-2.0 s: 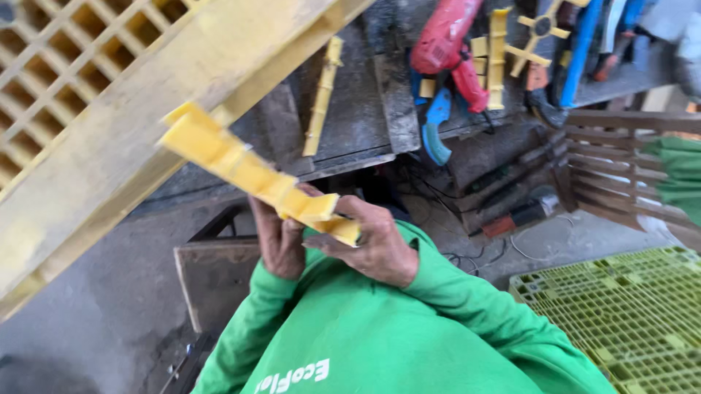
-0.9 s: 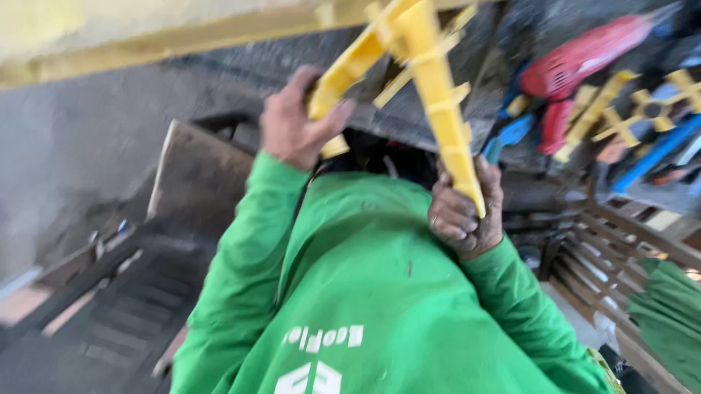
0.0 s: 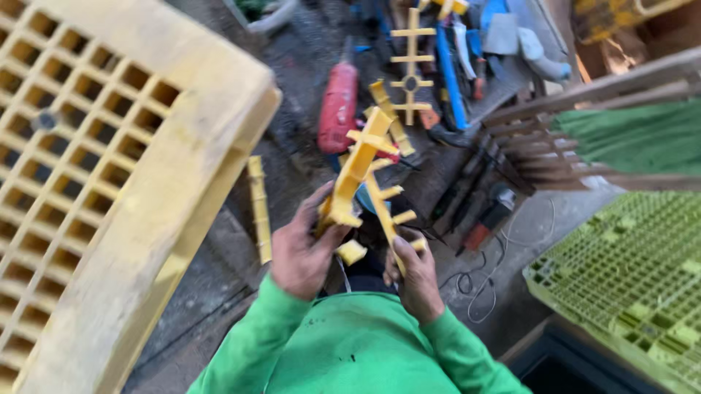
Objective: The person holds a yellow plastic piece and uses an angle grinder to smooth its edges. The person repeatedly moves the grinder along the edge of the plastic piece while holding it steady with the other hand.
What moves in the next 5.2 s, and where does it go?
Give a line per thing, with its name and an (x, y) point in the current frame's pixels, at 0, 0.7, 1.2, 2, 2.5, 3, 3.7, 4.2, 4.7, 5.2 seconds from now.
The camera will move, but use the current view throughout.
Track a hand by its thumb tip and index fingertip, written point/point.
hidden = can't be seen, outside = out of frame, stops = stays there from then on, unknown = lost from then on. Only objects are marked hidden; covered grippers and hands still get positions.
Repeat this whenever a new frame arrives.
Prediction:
yellow plastic strip with tabs: (386, 219) (504, 177) (442, 123) (332, 237) (345, 243) (341, 255) (351, 242) (333, 249) (339, 251) (321, 238)
branched yellow plastic offcut: (357, 166) (497, 20) (470, 79) stops
left hand: (340, 229)/(324, 186) (511, 45)/(497, 11) (445, 70)/(463, 74) (319, 248)/(332, 218) (335, 252)/(353, 232) (334, 257)/(357, 253) (354, 259)/(346, 229) (329, 250)/(333, 228) (332, 259)/(333, 227) (316, 239)/(327, 244)
right hand: (399, 243)/(396, 233) (504, 207)/(504, 202) (443, 181)/(454, 167) (351, 247)/(333, 211) (355, 241)/(355, 220) (364, 245)/(360, 218) (393, 163)/(369, 166) (353, 235)/(341, 220) (353, 208)/(344, 223) (341, 250)/(339, 243)

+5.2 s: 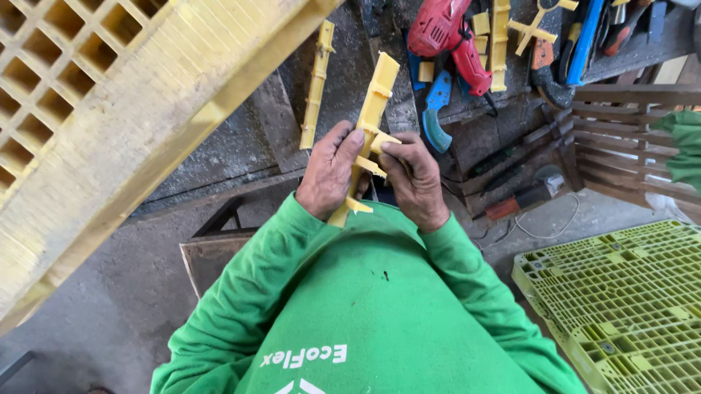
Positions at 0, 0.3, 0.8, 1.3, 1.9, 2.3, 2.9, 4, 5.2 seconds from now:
yellow plastic strip with tabs: (365, 137) (382, 134) (339, 205) (395, 267) (457, 168) (451, 124) (393, 90) (301, 110) (256, 167)
left hand: (359, 135)/(369, 147) (372, 153)/(374, 141) (355, 188)/(358, 205) (370, 268)/(377, 284) (443, 205)/(463, 121) (434, 147)/(424, 143) (381, 63)/(409, 78) (292, 95)/(315, 86) (264, 151)/(275, 147)
right hand: (383, 159)/(385, 149) (400, 159)/(391, 149) (385, 206)/(391, 203) (423, 247)/(381, 253) (487, 146)/(461, 150) (453, 137)/(441, 140) (541, 44)/(558, 37) (354, 136)/(339, 128) (286, 196)/(291, 204)

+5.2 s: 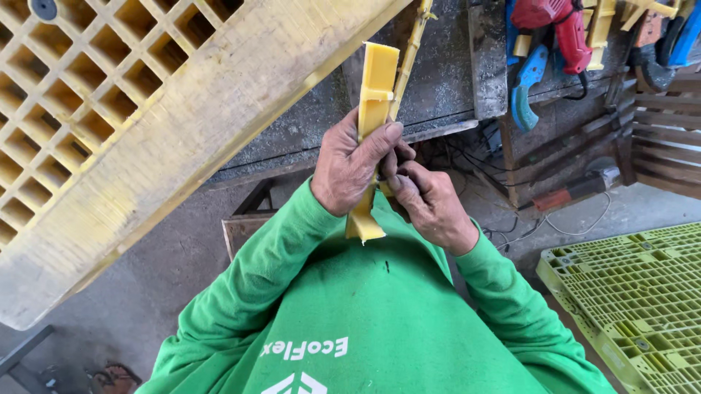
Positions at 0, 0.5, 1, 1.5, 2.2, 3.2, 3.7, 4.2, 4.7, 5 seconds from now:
yellow plastic strip with tabs: (371, 142) (364, 143) (365, 150) (366, 145) (343, 160) (501, 147) (543, 52) (525, 54) (416, 95) (371, 122)
left hand: (393, 126)/(399, 124) (356, 100)/(384, 130) (376, 91)/(387, 121) (385, 89)/(401, 121) (338, 72)/(356, 105) (529, 78)/(515, 119) outside/(533, 11) outside/(523, 25) (422, 61)/(444, 77) (360, 59)/(384, 82)
right hand: (395, 175)/(392, 184) (409, 183)/(398, 207) (394, 200)/(393, 173) (401, 199)/(404, 228) (386, 181)/(362, 165) (498, 187)/(500, 194) (631, 90)/(617, 92) (524, 135)/(530, 109) (465, 119)/(437, 124) (419, 179)/(409, 150)

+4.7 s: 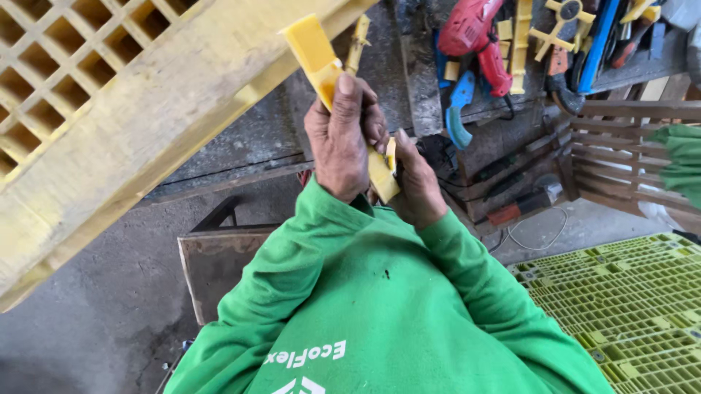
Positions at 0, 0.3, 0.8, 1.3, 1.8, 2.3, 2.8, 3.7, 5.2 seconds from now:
yellow plastic strip with tabs: (345, 112) (335, 123) (380, 121) (303, 185) (311, 151) (331, 185) (226, 20) (172, 64) (172, 64)
narrow ribbed yellow plastic strip: (356, 49) (356, 49) (356, 49) (356, 49) (356, 49) (356, 49) (356, 49) (356, 49) (317, 161)
left hand: (341, 79)/(368, 96) (292, 78)/(319, 100) (344, 153)/(358, 144) (260, 176)/(284, 177) (287, 123)/(310, 138) (317, 159)/(332, 179) (241, 22)/(197, 0) (330, 53)/(303, 48) (317, 191)/(299, 169)
right hand: (402, 137)/(378, 142) (358, 193)/(343, 164) (356, 206)/(342, 195) (345, 214)/(358, 188) (369, 213)/(355, 171) (367, 210)/(381, 237) (452, 145)/(444, 143) (549, 77)/(541, 66) (339, 227)/(343, 224)

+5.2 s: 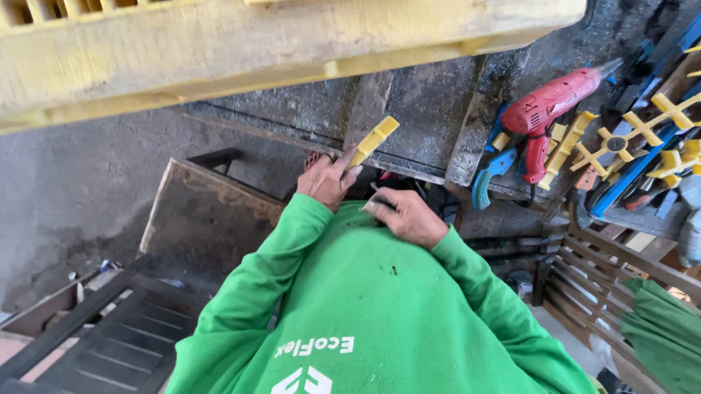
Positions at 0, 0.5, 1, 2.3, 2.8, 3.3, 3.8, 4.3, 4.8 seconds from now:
narrow ribbed yellow plastic strip: (367, 146) (360, 144) (359, 128) (272, 168) stops
orange and black angle grinder: (510, 290) (510, 290) (510, 290) (510, 290) (510, 290) (516, 299) (476, 342) (440, 352) (347, 377)
left hand: (359, 170)/(354, 142) (352, 160)/(347, 140) (346, 160)/(343, 129) (443, 223)/(457, 222) (450, 271)/(441, 276) (395, 275)/(386, 275) (395, 277)/(388, 270) (359, 317)/(379, 302) (346, 360)/(365, 338)
right hand: (370, 209)/(372, 209) (578, 155)/(585, 148) (387, 210)/(378, 208) (446, 226)/(457, 197) (488, 302)/(486, 304) (510, 286)/(515, 294) (465, 338)/(474, 336) (414, 365)/(420, 348) (358, 384)/(361, 333)

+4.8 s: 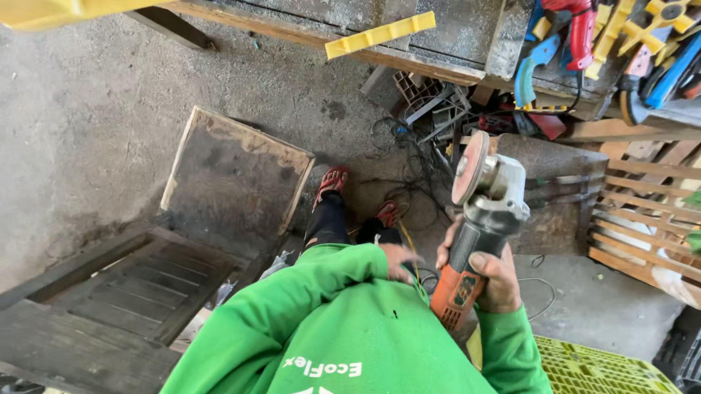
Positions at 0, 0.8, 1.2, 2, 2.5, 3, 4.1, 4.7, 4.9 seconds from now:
orange and black angle grinder: (476, 243) (461, 196) (452, 128) (450, 98) (441, 107) (404, 133) (451, 117) (469, 102) (460, 112)
large yellow plastic pallet: (55, 11) (55, 11) (55, 11) (55, 11) outside outside outside outside outside
left hand: (410, 284)/(424, 262) (372, 127)/(366, 98) outside outside outside outside outside outside outside
right hand: (477, 260)/(460, 219) (465, 209)/(450, 173) (449, 145)/(436, 130) (451, 112)/(432, 100) (443, 117)/(435, 92) (398, 141)/(390, 129) (453, 126)/(442, 107) (468, 123)/(453, 101) (465, 129)/(448, 101)

